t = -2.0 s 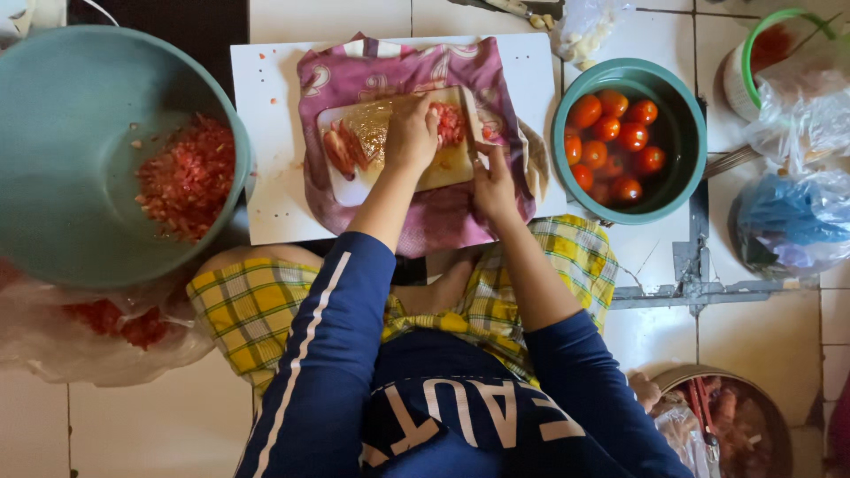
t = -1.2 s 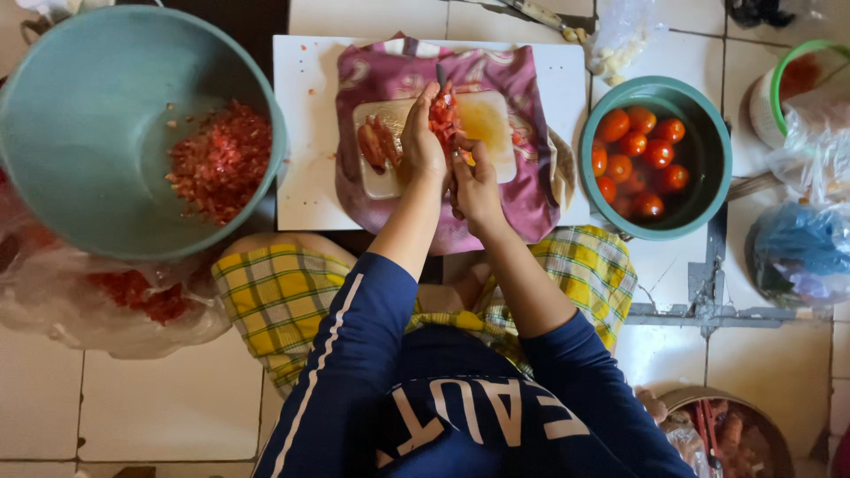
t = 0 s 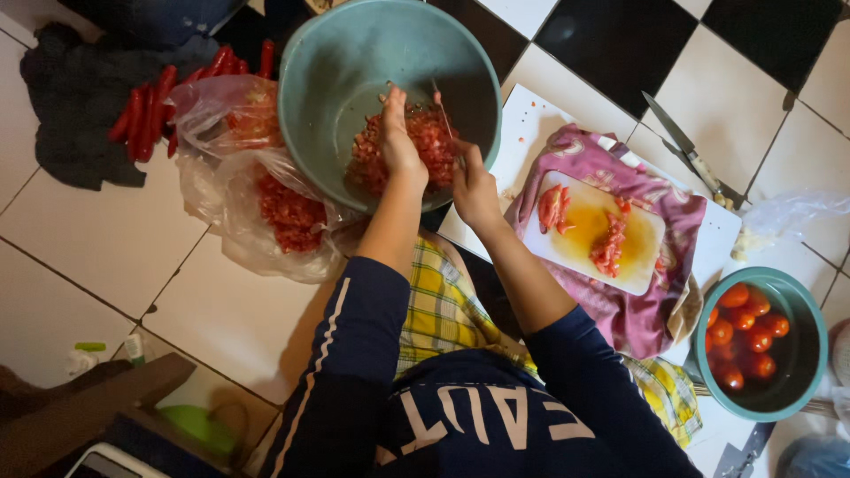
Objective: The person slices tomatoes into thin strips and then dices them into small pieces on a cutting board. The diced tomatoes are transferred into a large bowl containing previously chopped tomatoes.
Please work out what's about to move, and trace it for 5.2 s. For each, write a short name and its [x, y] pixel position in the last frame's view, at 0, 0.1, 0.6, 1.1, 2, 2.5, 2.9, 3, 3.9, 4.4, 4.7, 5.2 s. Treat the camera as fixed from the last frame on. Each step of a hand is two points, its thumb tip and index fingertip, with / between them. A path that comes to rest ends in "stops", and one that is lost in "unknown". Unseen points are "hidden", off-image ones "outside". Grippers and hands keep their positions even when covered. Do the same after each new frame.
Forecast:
small kitchen knife: [448, 127] [452, 132] [530, 157] [620, 210] [633, 236] [628, 246] [613, 253] [620, 245] [598, 245] [606, 229] [566, 194] [456, 136]
handful of diced tomato: [610, 247] [610, 247] [610, 247] [610, 247] [631, 241] [616, 241] [621, 229] [626, 223] [623, 224] [622, 212] [575, 179] [444, 139]
left hand: [389, 105]/[395, 88] [383, 104]/[389, 85] [457, 109]/[486, 95] [591, 166]/[610, 163] [611, 257]/[624, 222] [602, 187]/[608, 181] [604, 185]/[611, 181] [604, 186]/[611, 181] [611, 204]/[622, 195] [595, 184]/[613, 175] [542, 154]/[563, 137] [411, 119]/[431, 98]
right hand: [459, 164]/[454, 143] [465, 170]/[457, 145] [531, 188]/[534, 175] [618, 236]/[608, 237] [637, 263]/[639, 252] [650, 275]/[644, 260] [650, 283]/[631, 263] [653, 275]/[635, 257] [594, 252]/[599, 246] [599, 240]/[604, 234] [561, 213]/[564, 200] [458, 170]/[459, 157]

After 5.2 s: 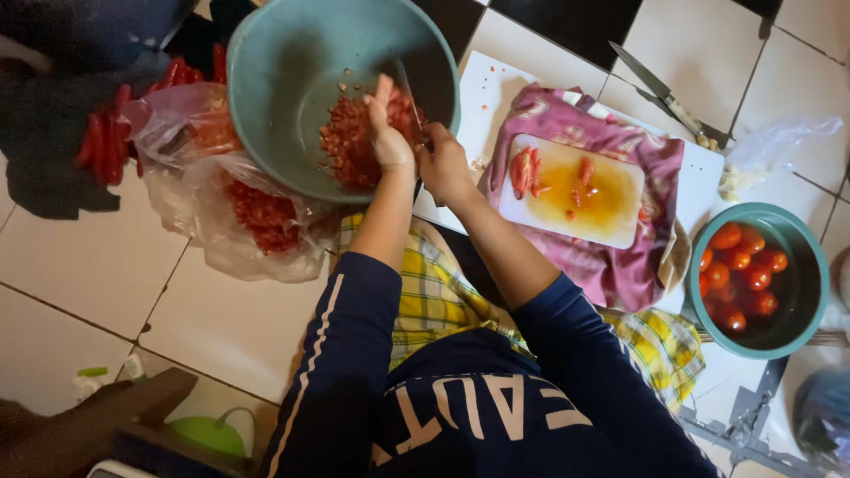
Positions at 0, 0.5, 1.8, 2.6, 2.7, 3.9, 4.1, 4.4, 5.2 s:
small kitchen knife: [414, 113] [423, 116] [596, 187] [560, 160] [529, 138] [578, 165] [575, 178] [574, 181] [591, 189]
few leftover tomato bits: [584, 177] [584, 177] [579, 180] [558, 140] [522, 119] hidden hidden hidden hidden
small bunch of tomato slices: [534, 171] [534, 171] [534, 171] hidden hidden [546, 164] [547, 162] [547, 160] [597, 176]
left hand: [365, 101]/[384, 78] [369, 102]/[374, 88] [567, 196]/[572, 164] [554, 148]/[555, 126] [518, 126]/[520, 104] [545, 181]/[540, 151] [550, 183]/[559, 152] [535, 168]/[536, 150] [586, 185]/[586, 169]
right hand: [422, 147]/[421, 134] [429, 149]/[432, 137] [601, 213]/[603, 204] [565, 187]/[563, 175] [538, 169]/[533, 157] [576, 194]/[582, 183] [576, 205]/[580, 195] [574, 207]/[580, 197] [592, 215]/[596, 205]

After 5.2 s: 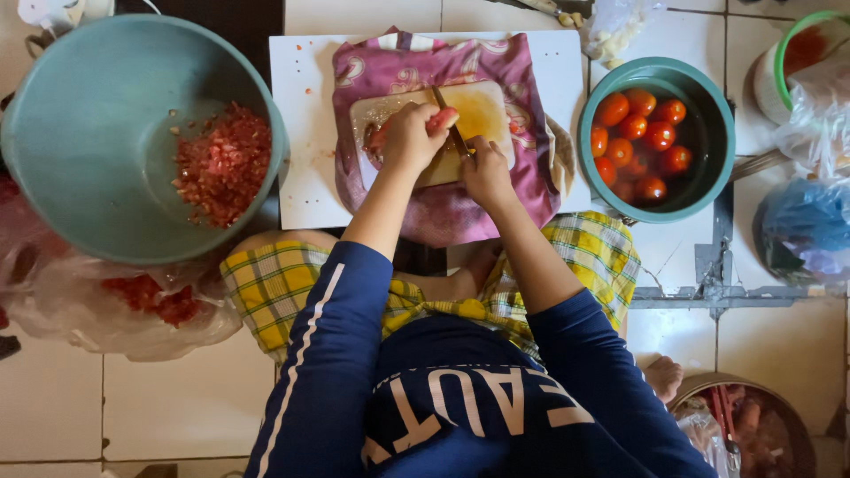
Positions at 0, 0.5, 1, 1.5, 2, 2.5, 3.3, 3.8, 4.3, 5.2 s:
small kitchen knife: [454, 131] [457, 129] [441, 122] [445, 126] [447, 125] [437, 124] [433, 126] stops
small bunch of tomato slices: [442, 119] [447, 126] [440, 127] [439, 128] [439, 133] stops
left hand: [445, 131]/[438, 115] [445, 128]/[442, 126] [447, 123]/[441, 126] [440, 120]/[444, 130] [434, 117]/[439, 132] [427, 119]/[436, 124] [430, 129]/[433, 131] [433, 137]/[430, 135] [423, 137]/[424, 131] [423, 148]/[429, 130]
right hand: [466, 157]/[467, 144] [467, 154]/[461, 134] [456, 157]/[448, 126] [458, 161]/[448, 140] [460, 157]/[449, 136] [448, 157]/[438, 131] [445, 160]/[435, 135] [448, 165]/[436, 141] [449, 168]/[436, 142] [457, 173]/[440, 143]

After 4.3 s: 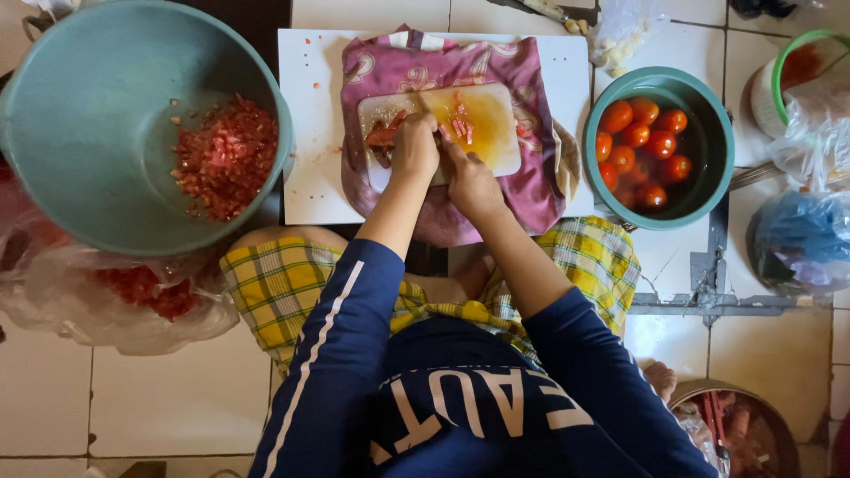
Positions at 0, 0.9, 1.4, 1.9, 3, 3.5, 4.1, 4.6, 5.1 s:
small bunch of tomato slices: [440, 134] [443, 134] [464, 128] stops
bunch of tomato slices: [381, 135] [381, 135] [381, 135] [381, 135] [396, 125] [396, 126] [422, 127] [428, 128] [432, 133]
left hand: [430, 137]/[432, 130] [430, 147]/[437, 130] [432, 145]/[441, 134] [430, 142]/[439, 139] [390, 123]/[397, 103] [387, 107]/[389, 106] [424, 139]/[419, 118] [425, 126]/[421, 118] [430, 138]/[431, 139]

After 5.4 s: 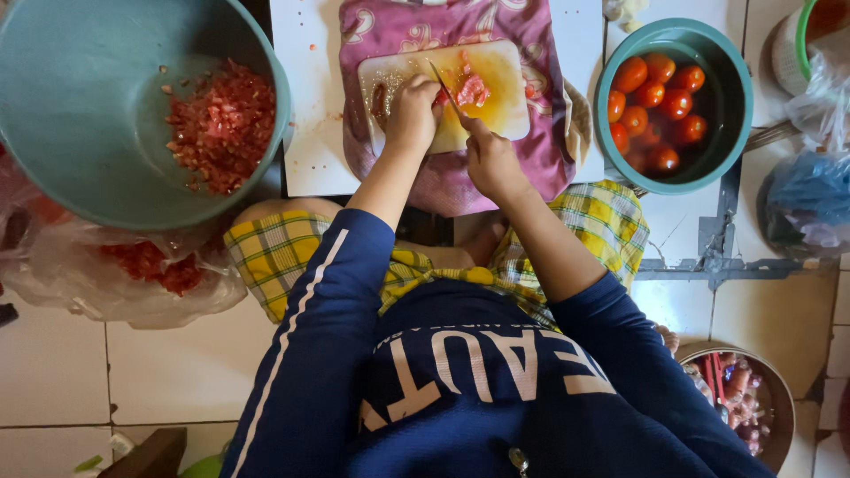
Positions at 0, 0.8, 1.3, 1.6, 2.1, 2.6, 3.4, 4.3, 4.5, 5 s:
small kitchen knife: [452, 100] [450, 100] [431, 83] [440, 96] [446, 102] [433, 92] [443, 98] [440, 92] [436, 92] [446, 96]
right hand: [474, 143]/[462, 118] [475, 144]/[460, 114] [444, 121]/[436, 102] [466, 139]/[454, 112] [467, 144]/[457, 122] [452, 132]/[440, 108] [459, 136]/[449, 117] [457, 136]/[446, 112] [452, 132]/[442, 111] [470, 140]/[460, 117]

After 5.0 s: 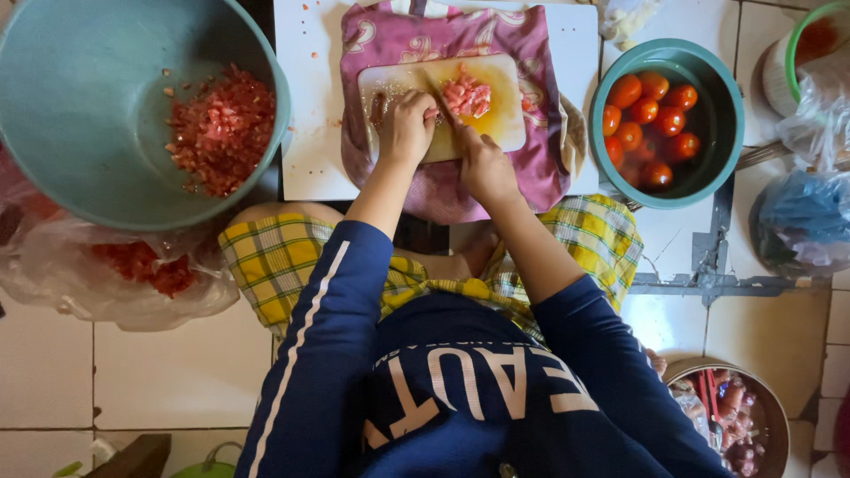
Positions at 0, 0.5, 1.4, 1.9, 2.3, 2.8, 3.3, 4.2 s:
small kitchen knife: [445, 108] [434, 108] [434, 110] [427, 109] [442, 104] [427, 105] [442, 103] [442, 105]
right hand: [468, 151]/[459, 129] [450, 144]/[440, 128] [453, 150]/[443, 130] [453, 151]/[436, 123] [460, 146]/[452, 127] [442, 139]/[432, 120] [459, 144]/[450, 122] [459, 144]/[451, 124]

